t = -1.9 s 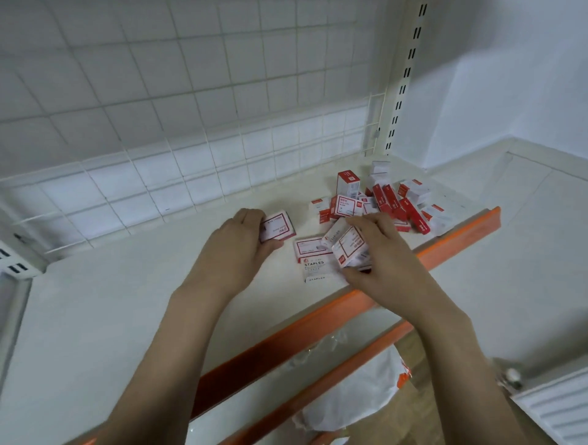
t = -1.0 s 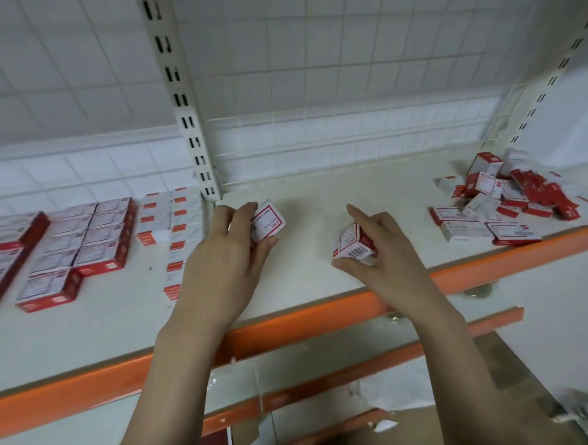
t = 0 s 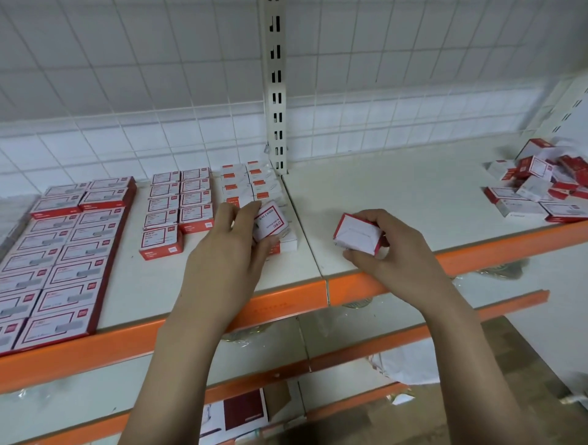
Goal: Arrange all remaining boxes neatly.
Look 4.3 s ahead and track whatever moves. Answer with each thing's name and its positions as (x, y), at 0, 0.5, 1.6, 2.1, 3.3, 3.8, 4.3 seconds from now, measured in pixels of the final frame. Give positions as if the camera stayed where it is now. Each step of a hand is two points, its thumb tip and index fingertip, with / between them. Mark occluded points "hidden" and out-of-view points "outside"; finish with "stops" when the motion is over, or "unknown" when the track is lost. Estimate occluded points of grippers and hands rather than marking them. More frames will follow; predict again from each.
flat red-and-white staple box: (268, 222) (289, 221) outside outside (9, 230) outside outside
thick red-and-white box: (358, 234) (341, 230) (183, 217) (183, 234) (197, 235) (193, 234) (193, 233)
left hand: (271, 235)/(257, 201) (277, 237)/(258, 205) (108, 227)/(98, 192) (76, 237)/(73, 202) (111, 249)/(109, 219) (78, 250)/(84, 211) (53, 233)/(44, 242)
right hand: (346, 251)/(349, 217) (338, 232)/(330, 215) (176, 216)/(168, 198) (175, 251)/(170, 217) (199, 243)/(190, 221) (187, 240)/(184, 213) (145, 239)/(144, 214)

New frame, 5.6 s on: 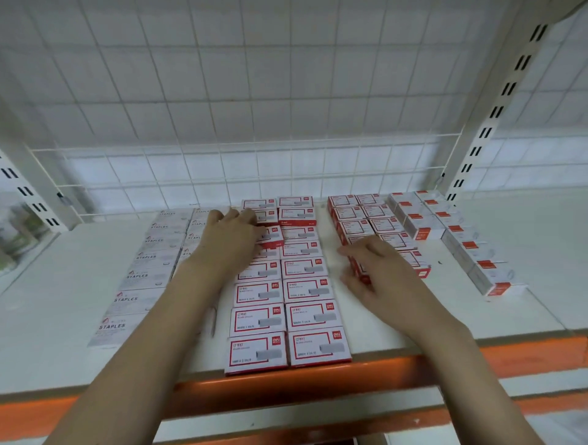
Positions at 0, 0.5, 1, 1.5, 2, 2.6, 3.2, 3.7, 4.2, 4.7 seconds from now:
left hand: (266, 239)/(267, 227) (256, 232)/(266, 227) (254, 233)/(263, 225) (276, 231)/(282, 215) (568, 241)/(556, 220) outside outside outside outside outside
right hand: (344, 274)/(337, 249) (315, 252)/(308, 230) (294, 231)/(292, 209) (306, 231)/(299, 216) (586, 263)/(567, 231) outside outside outside outside outside

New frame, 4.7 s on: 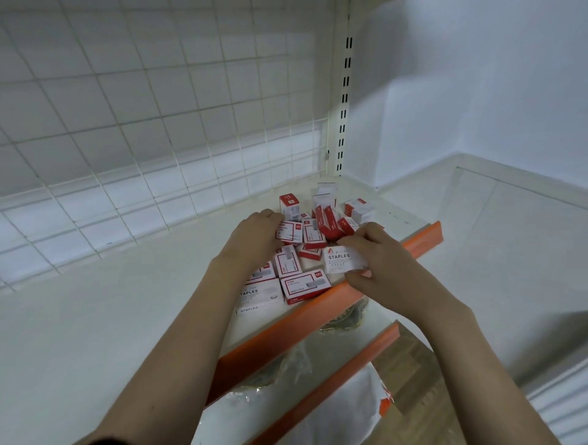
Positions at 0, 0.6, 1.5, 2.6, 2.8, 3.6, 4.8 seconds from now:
white STAPLES box: (344, 259) (275, 270) outside outside outside outside hidden
thick red-and-white box: (289, 232) (187, 302) outside outside outside outside outside
left hand: (285, 239)/(284, 216) (187, 321)/(171, 291) outside outside outside outside unknown
right hand: (346, 267)/(333, 237) (275, 285)/(260, 251) outside outside outside outside unknown

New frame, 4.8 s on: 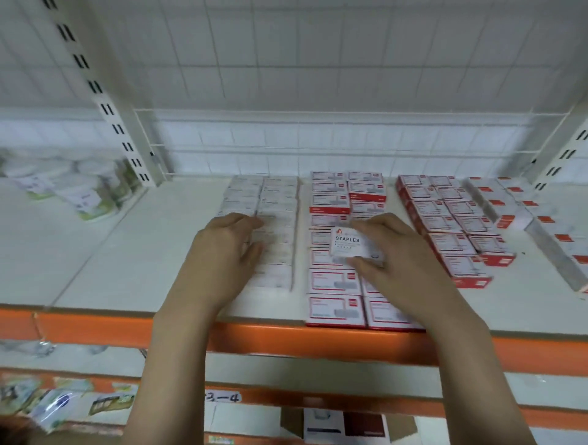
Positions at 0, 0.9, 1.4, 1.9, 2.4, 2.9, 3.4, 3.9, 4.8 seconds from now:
white STAPLES box: (354, 243) (255, 304) (253, 302) hidden hidden hidden hidden hidden hidden
left hand: (256, 244)/(258, 225) (204, 260)/(210, 243) (215, 261)/(226, 241) (358, 252)/(361, 226) outside outside outside outside outside
right hand: (348, 260)/(343, 222) (253, 309)/(249, 277) (251, 307)/(248, 282) (424, 289)/(420, 265) outside outside outside outside outside

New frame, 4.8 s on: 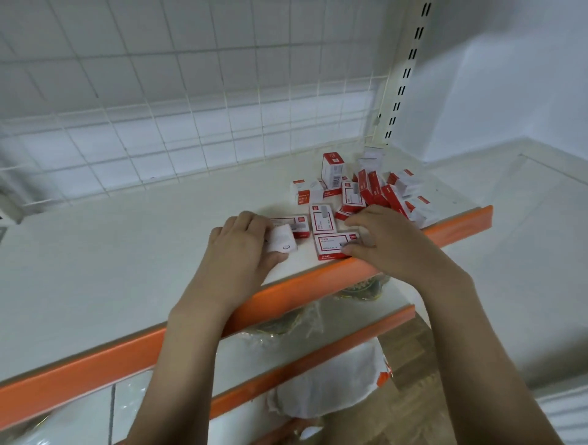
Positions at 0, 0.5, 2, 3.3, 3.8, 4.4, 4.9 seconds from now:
white STAPLES box: (279, 239) (261, 243) outside outside outside outside outside
flat red-and-white staple box: (337, 244) (336, 245) outside outside outside outside outside
left hand: (284, 248)/(271, 221) (263, 261)/(252, 231) outside outside outside outside outside
right hand: (339, 243)/(339, 216) (333, 255)/(333, 227) outside outside outside outside outside

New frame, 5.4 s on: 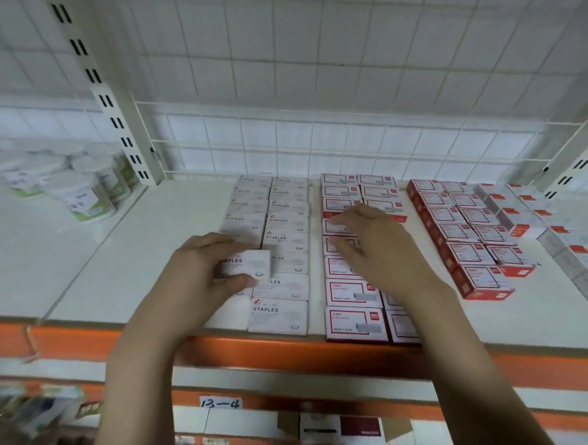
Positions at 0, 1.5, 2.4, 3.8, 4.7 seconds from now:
left hand: (254, 282)/(251, 245) (275, 268)/(279, 247) outside outside outside
right hand: (334, 234)/(329, 216) (344, 284)/(345, 256) outside outside outside

